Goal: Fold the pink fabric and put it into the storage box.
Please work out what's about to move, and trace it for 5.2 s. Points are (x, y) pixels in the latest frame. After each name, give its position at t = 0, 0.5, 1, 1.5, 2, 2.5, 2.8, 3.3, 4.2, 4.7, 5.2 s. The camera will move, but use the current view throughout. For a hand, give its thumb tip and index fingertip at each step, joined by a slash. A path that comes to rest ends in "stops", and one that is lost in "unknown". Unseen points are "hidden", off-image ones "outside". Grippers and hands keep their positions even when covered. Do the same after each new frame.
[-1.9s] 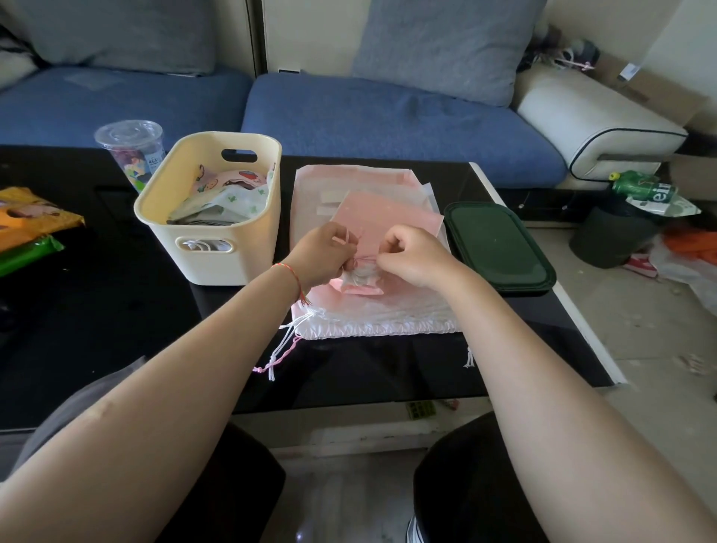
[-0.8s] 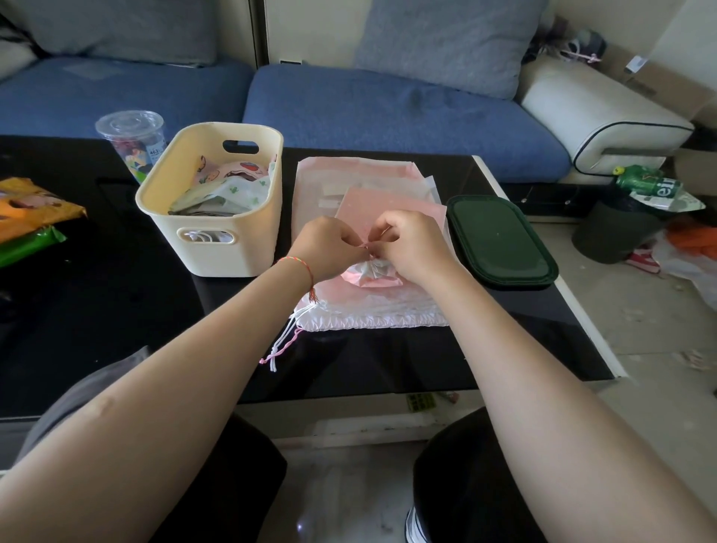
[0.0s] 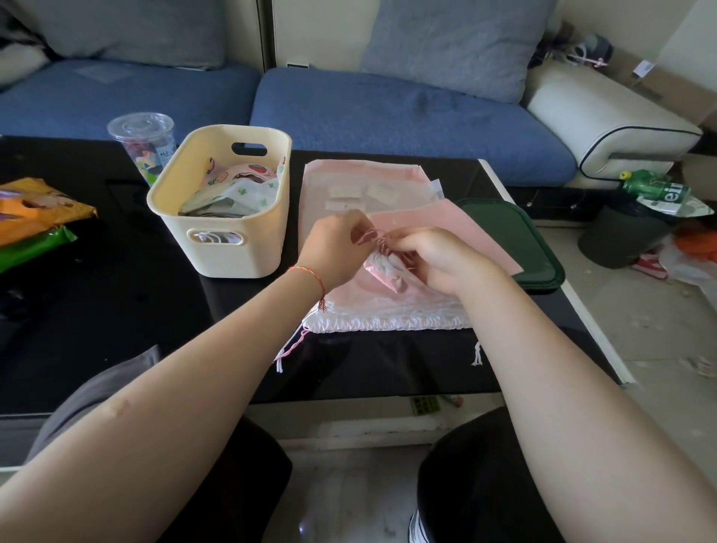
small pink fabric drawstring pouch: (446, 230) (453, 239) (455, 240) (453, 250) (354, 235) (381, 260) (382, 266) (381, 267) (367, 267) stops
left hand: (373, 242)/(369, 239) (384, 245)/(373, 246) (364, 227)/(364, 246) (342, 239)/(326, 258) (359, 254)/(368, 265) (336, 248)/(336, 260) (338, 248)/(339, 260) (354, 261)/(346, 269) (369, 274)/(364, 241) (365, 275)/(349, 240) (366, 279)/(348, 238)
right hand: (387, 247)/(376, 248) (384, 242)/(378, 247) (391, 250)/(382, 247) (394, 236)/(401, 248) (394, 266)/(385, 265) (402, 283)/(402, 245) (400, 277)/(402, 245) (406, 252)/(418, 264) (371, 256)/(377, 240) (375, 253)/(380, 247) (367, 263)/(372, 252)

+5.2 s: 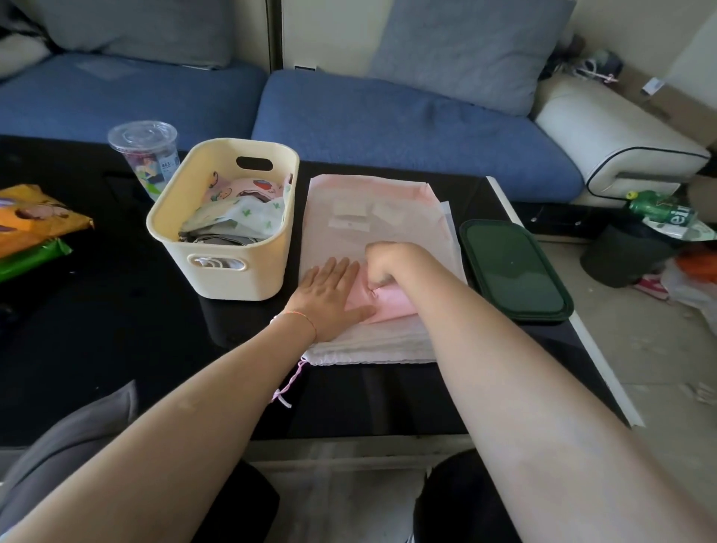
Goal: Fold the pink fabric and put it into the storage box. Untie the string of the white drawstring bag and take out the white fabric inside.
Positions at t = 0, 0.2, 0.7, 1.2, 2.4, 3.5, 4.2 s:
small pink fabric drawstring pouch: (372, 296) (370, 295) (375, 224) (223, 189) (241, 208) (231, 206) (231, 206)
left hand: (371, 305)/(353, 260) (372, 304)/(353, 260) (308, 198)/(308, 168) (161, 177)/(168, 172) (288, 231)/(262, 202) (341, 278)/(325, 301) (330, 292)/(316, 297)
right hand: (373, 287)/(377, 274) (372, 288)/(373, 273) (387, 204)/(408, 188) (254, 177)/(249, 165) (287, 183)/(285, 183) (347, 324)/(352, 321) (402, 296)/(408, 289)

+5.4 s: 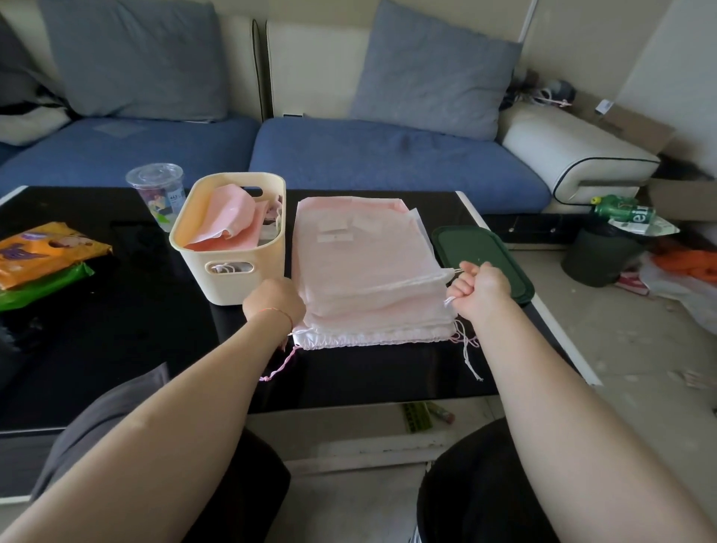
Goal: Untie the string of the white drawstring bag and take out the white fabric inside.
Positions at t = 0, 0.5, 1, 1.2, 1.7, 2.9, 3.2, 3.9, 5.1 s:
left hand: (283, 297)/(287, 300) (347, 247)/(363, 270) (308, 268)/(309, 284) (304, 269)/(300, 282) (296, 279)/(296, 285) (336, 272)/(324, 286) (335, 268)/(325, 285) (356, 238)/(370, 257) (369, 280)/(372, 290)
right hand: (478, 269)/(457, 267) (440, 260)/(432, 271) (453, 262)/(456, 279) (450, 260)/(457, 276) (460, 275)/(465, 290) (394, 272)/(411, 287) (393, 269)/(412, 286) (381, 265)/(379, 269) (364, 291)/(389, 286)

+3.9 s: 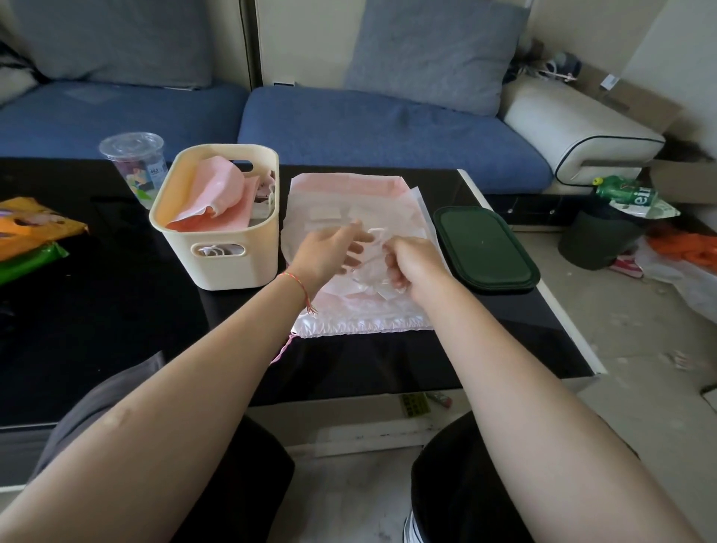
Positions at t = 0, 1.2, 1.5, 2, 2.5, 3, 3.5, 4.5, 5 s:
left hand: (358, 219)/(372, 240) (371, 264)/(373, 275) (367, 264)/(368, 271) (363, 272)/(364, 284) (382, 277)/(385, 292) (377, 267)/(379, 285) (359, 269)/(364, 282) (365, 285)/(366, 277) (352, 270)/(362, 270)
right hand: (384, 248)/(381, 253) (365, 276)/(391, 270) (391, 286)/(373, 278) (382, 289)/(395, 290) (363, 213)/(355, 217) (382, 248)/(364, 250) (435, 250)/(436, 243) (377, 276)/(376, 287) (355, 280)/(361, 286)

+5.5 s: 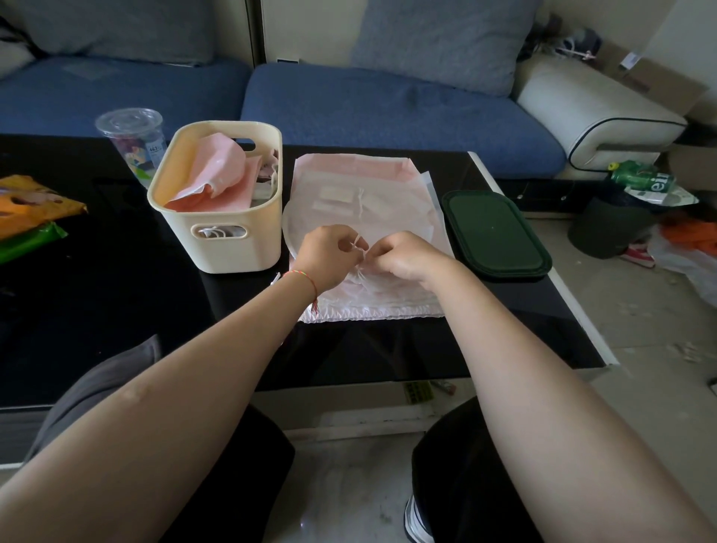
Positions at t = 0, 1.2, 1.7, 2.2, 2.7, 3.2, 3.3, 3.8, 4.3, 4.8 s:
left hand: (356, 254)/(365, 250) (351, 245)/(346, 258) (354, 238)/(361, 248) (342, 242)/(337, 250) (323, 228)/(314, 212) (361, 266)/(359, 257) (362, 265)/(357, 257) (359, 255)/(358, 253) (380, 257)/(371, 272) (378, 256)/(374, 268)
right hand: (365, 267)/(362, 268) (425, 211)/(414, 206) (390, 236)/(392, 250) (387, 260)/(381, 262) (413, 253)/(404, 257) (396, 259)/(389, 261) (396, 260)/(390, 263) (399, 259)/(402, 268) (394, 257)/(396, 263) (385, 260)/(386, 263)

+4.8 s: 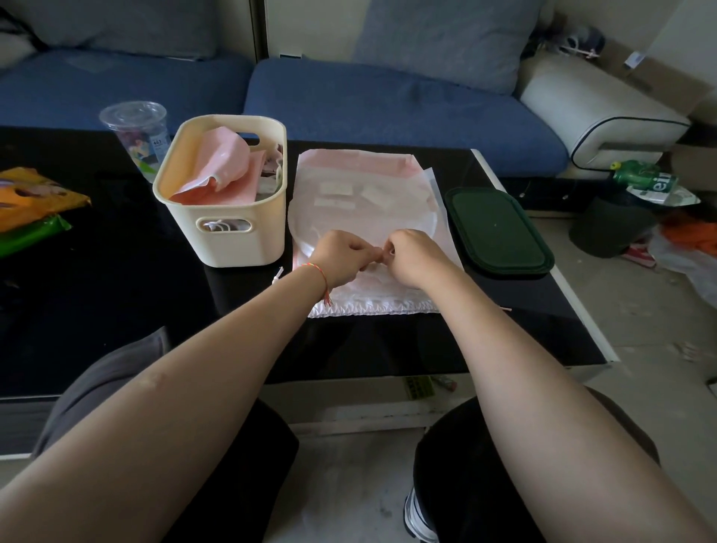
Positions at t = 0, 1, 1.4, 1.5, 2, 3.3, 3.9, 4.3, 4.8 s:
left hand: (381, 251)/(378, 263) (371, 245)/(384, 262) (358, 241)/(361, 256) (357, 237)/(357, 255) (367, 235)/(355, 240) (359, 244)/(360, 238) (370, 241)/(363, 252) (344, 230)/(328, 252) (330, 264)/(344, 243)
right hand: (388, 255)/(389, 258) (391, 240)/(374, 237) (377, 246)/(380, 243) (384, 248)/(387, 244) (364, 252)/(372, 242) (375, 244)/(373, 252) (377, 246)/(365, 248) (416, 236)/(408, 243) (386, 279)/(390, 268)

